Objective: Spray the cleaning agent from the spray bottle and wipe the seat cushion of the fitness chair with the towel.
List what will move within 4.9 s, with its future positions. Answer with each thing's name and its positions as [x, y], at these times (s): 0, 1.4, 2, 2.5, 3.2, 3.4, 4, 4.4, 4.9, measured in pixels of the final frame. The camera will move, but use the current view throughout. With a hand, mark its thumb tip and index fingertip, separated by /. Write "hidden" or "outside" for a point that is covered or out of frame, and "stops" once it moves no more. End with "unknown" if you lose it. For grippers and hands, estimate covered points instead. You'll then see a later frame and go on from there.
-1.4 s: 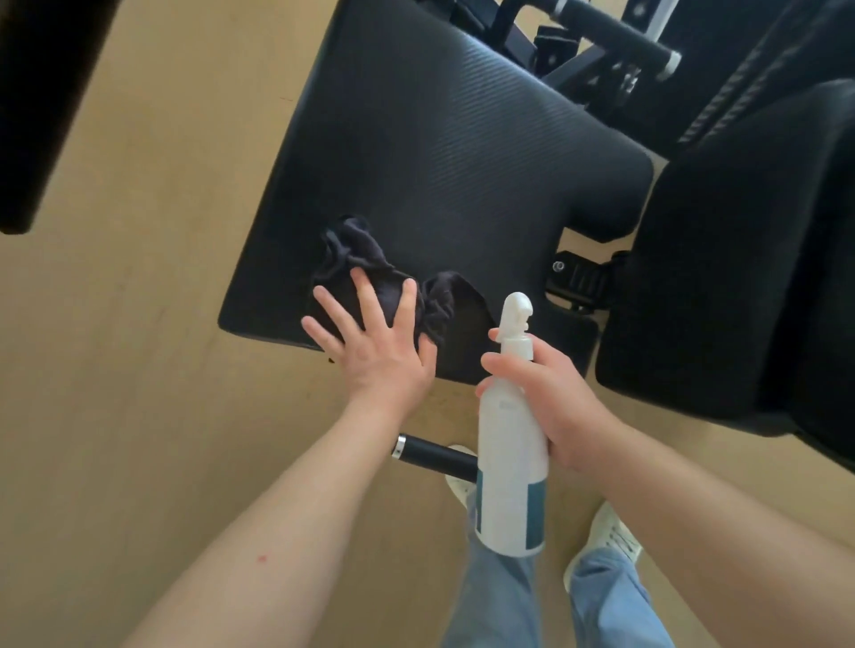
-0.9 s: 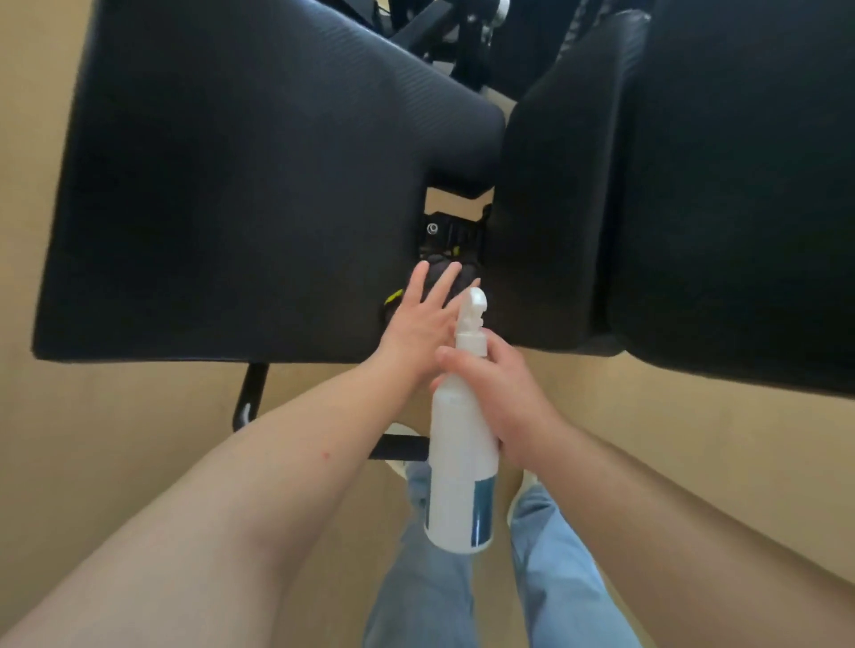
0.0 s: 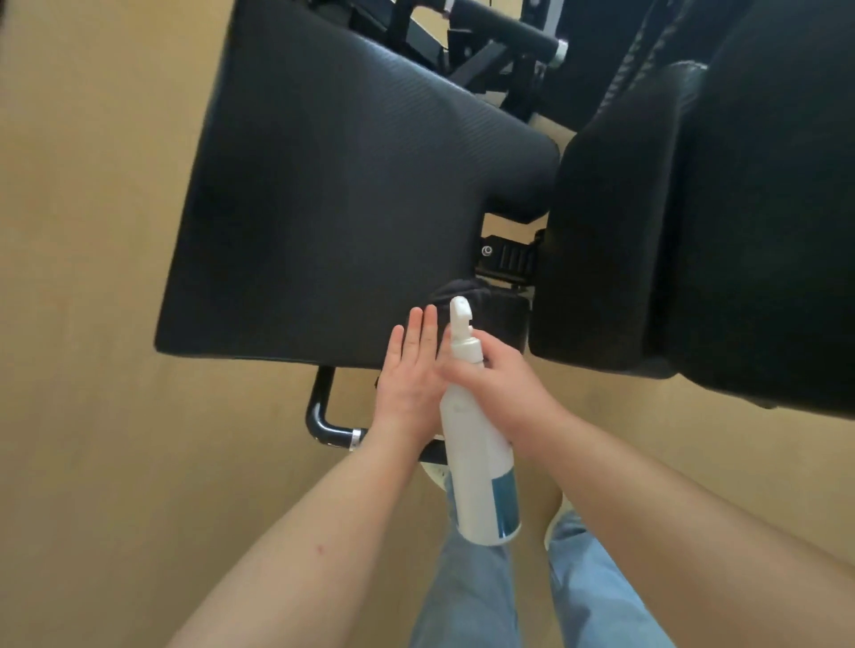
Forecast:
white spray bottle with teal label: [477, 438] [367, 467] [480, 519] [539, 569] [615, 560] [601, 556] [527, 512] [523, 479] [506, 470]
dark gray and yellow towel: [448, 297] [342, 372] [358, 420] [378, 427] [515, 461] [487, 464] [457, 451] [432, 350] [362, 309]
left hand: [456, 371]/[445, 313] [345, 415]/[335, 392] [366, 444]/[372, 407] [384, 464]/[388, 404] [510, 459]/[512, 445] [465, 462]/[486, 435] [462, 459]/[445, 429] [449, 346]/[417, 323] [390, 332]/[363, 319]
right hand: [431, 357]/[435, 333] [309, 400]/[303, 383] [400, 454]/[409, 439] [448, 503]/[457, 491] [544, 480]/[539, 458] [527, 475]/[530, 455] [465, 436]/[471, 419] [494, 384]/[499, 374] [472, 372]/[477, 375]

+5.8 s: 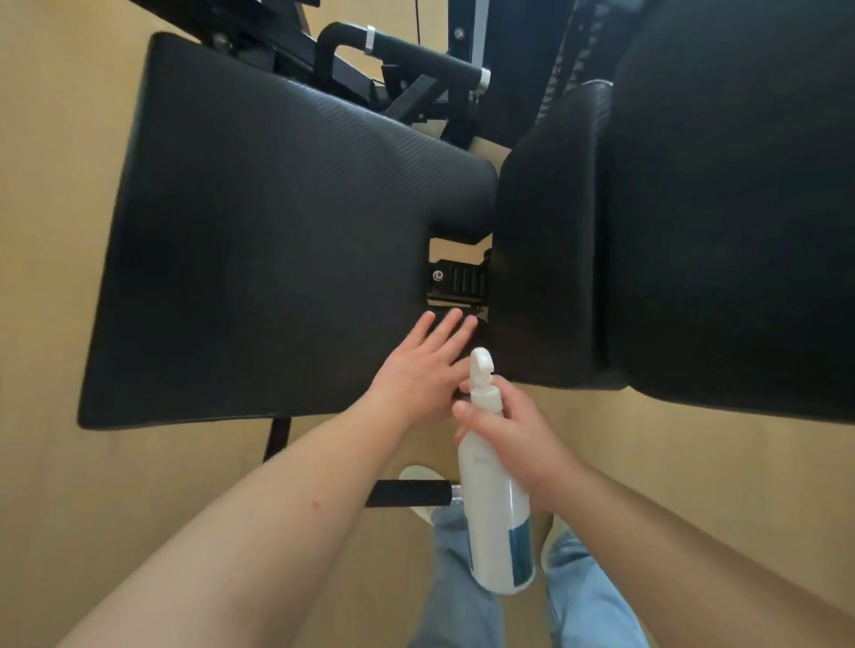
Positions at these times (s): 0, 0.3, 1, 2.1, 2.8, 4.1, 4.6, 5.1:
white spray bottle with teal label: [493, 488] [468, 469] [453, 444] [453, 432] [477, 417] [374, 427] [401, 461] [500, 510]
dark gray and yellow towel: [448, 327] [369, 251] [360, 214] [428, 272] hidden [264, 278] [360, 325] [312, 410]
left hand: [466, 389]/[484, 345] [370, 270]/[355, 224] [343, 233]/[355, 195] [446, 316]/[447, 301] [460, 319]/[454, 307] [276, 309]/[261, 258] [392, 353]/[386, 299] [477, 420]/[473, 406]
right hand: [448, 401]/[451, 385] [423, 389]/[431, 373] [413, 366]/[421, 348] [426, 342]/[437, 318] [443, 335]/[451, 305] [323, 344]/[333, 311] [330, 383]/[333, 353] [421, 411]/[427, 358]

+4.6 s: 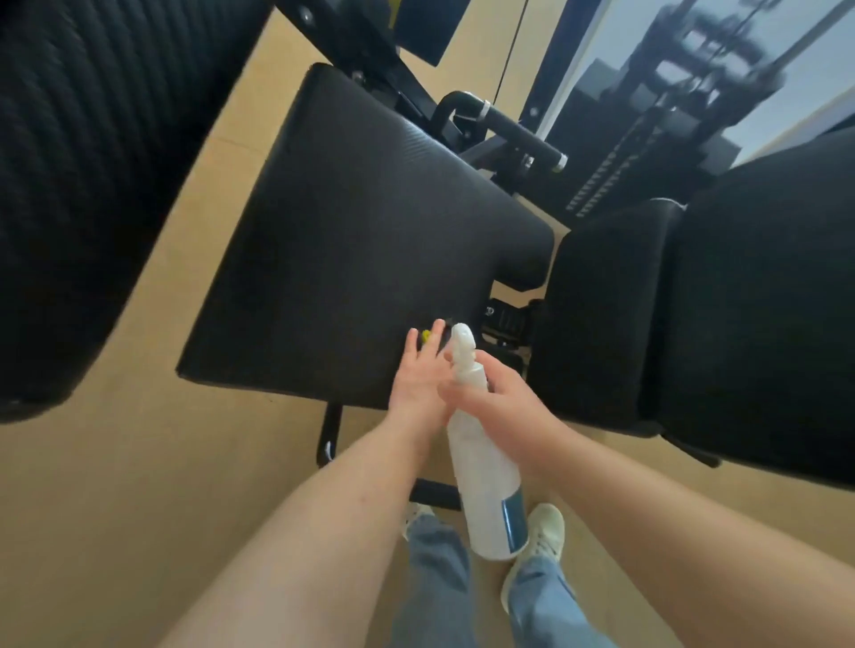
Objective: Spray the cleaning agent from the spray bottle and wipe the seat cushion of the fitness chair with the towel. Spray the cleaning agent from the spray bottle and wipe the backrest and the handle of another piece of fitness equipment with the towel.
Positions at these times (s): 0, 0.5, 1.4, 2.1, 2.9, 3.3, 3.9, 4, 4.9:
white spray bottle with teal label: [484, 457] [565, 508] outside outside hidden hidden hidden hidden hidden
dark gray and yellow towel: [427, 338] [405, 401] outside hidden hidden hidden hidden hidden hidden
left hand: [450, 368]/[455, 322] [528, 438]/[522, 426] outside outside unknown
right hand: [435, 383]/[436, 359] [517, 419]/[517, 379] outside unknown

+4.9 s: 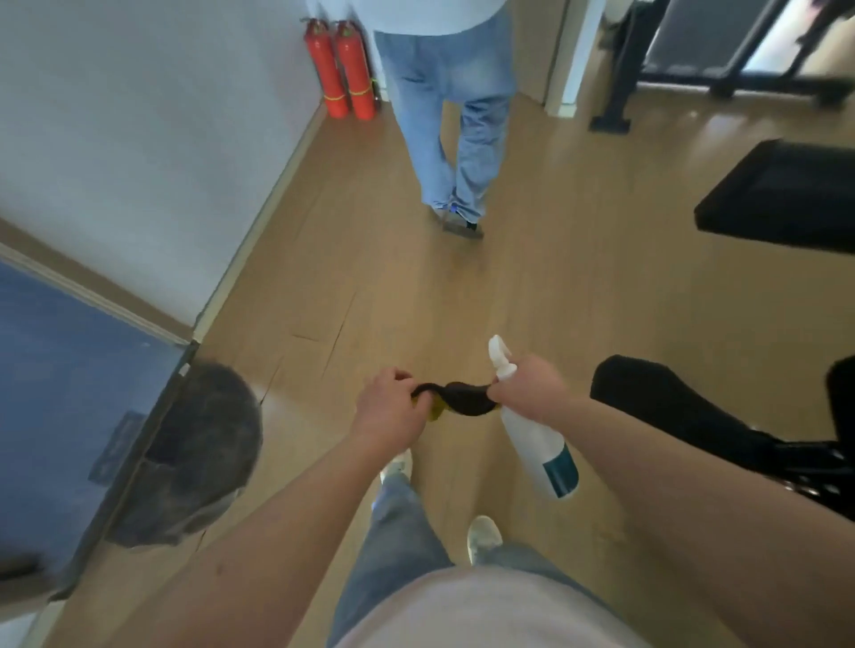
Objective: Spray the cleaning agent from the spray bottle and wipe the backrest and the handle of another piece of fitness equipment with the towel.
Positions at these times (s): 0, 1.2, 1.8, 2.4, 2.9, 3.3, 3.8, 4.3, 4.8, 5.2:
white spray bottle with teal label: [534, 430] [732, 424] [843, 380] [772, 394] [760, 408] outside outside outside outside outside
dark gray and yellow towel: [456, 398] [771, 349] outside [851, 333] outside outside outside outside outside outside
left hand: [428, 386]/[424, 395] [831, 385]/[829, 368] outside outside outside outside outside outside outside outside
right hand: [496, 388]/[506, 388] [751, 361]/[765, 359] outside [847, 359]/outside [851, 390]/outside outside outside outside outside outside

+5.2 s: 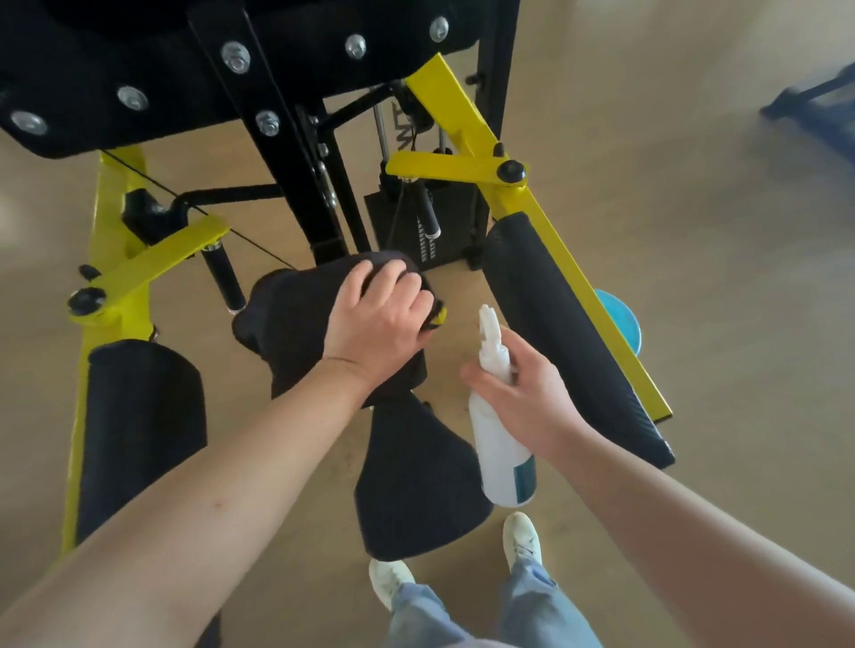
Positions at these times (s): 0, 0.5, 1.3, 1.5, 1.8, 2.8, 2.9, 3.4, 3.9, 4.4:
white spray bottle with teal label: [500, 421] [501, 465] [509, 454] [502, 451] [494, 451] [497, 461] [495, 453] [511, 457] [461, 443] [457, 472]
dark gray and yellow towel: [327, 310] [387, 323] [407, 316] [432, 305] [388, 327] [433, 368] [429, 350] [425, 345] [358, 344] [376, 385]
left hand: [427, 310]/[408, 296] [413, 352]/[420, 327] [464, 331]/[441, 320] [425, 235]/[415, 225] [374, 268]/[382, 264] [411, 367]/[430, 334] [387, 347]/[425, 303] [430, 383]/[430, 380] [326, 344]/[341, 296] [370, 422]/[375, 382]
right hand: [464, 364]/[476, 330] [459, 413]/[464, 381] [469, 400]/[480, 360] [465, 402]/[472, 363] [451, 402]/[463, 355] [459, 409]/[465, 377] [458, 402]/[464, 365] [475, 408]/[485, 370] [418, 392]/[429, 354] [414, 425]/[423, 388]

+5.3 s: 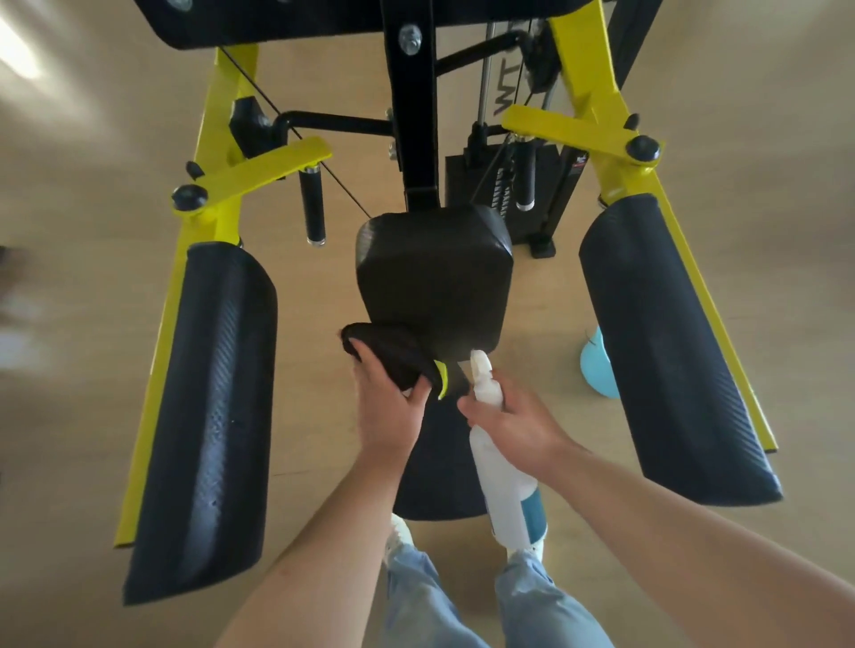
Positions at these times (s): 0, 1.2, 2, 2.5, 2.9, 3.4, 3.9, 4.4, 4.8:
white spray bottle with teal label: [505, 461] [547, 470] [542, 465] [555, 470] [546, 464] [534, 472] [490, 460] [449, 447] [482, 447]
dark gray and yellow towel: [401, 358] [440, 345] [427, 334] [453, 339] [442, 348] [423, 338] [410, 311] [301, 333] [399, 266]
left hand: [430, 373]/[361, 326] [394, 336]/[428, 322] [450, 372]/[464, 326] [458, 372]/[496, 341] [464, 376]/[501, 334] [428, 359]/[466, 338] [388, 328]/[377, 280] [270, 336]/[270, 308] [391, 278]/[351, 223]
right hand: [460, 393]/[472, 397] [512, 398]/[524, 382] [503, 408]/[512, 379] [527, 406]/[540, 383] [517, 407]/[527, 382] [503, 413]/[512, 386] [445, 404]/[452, 377] [380, 382]/[398, 367] [419, 379]/[430, 351]

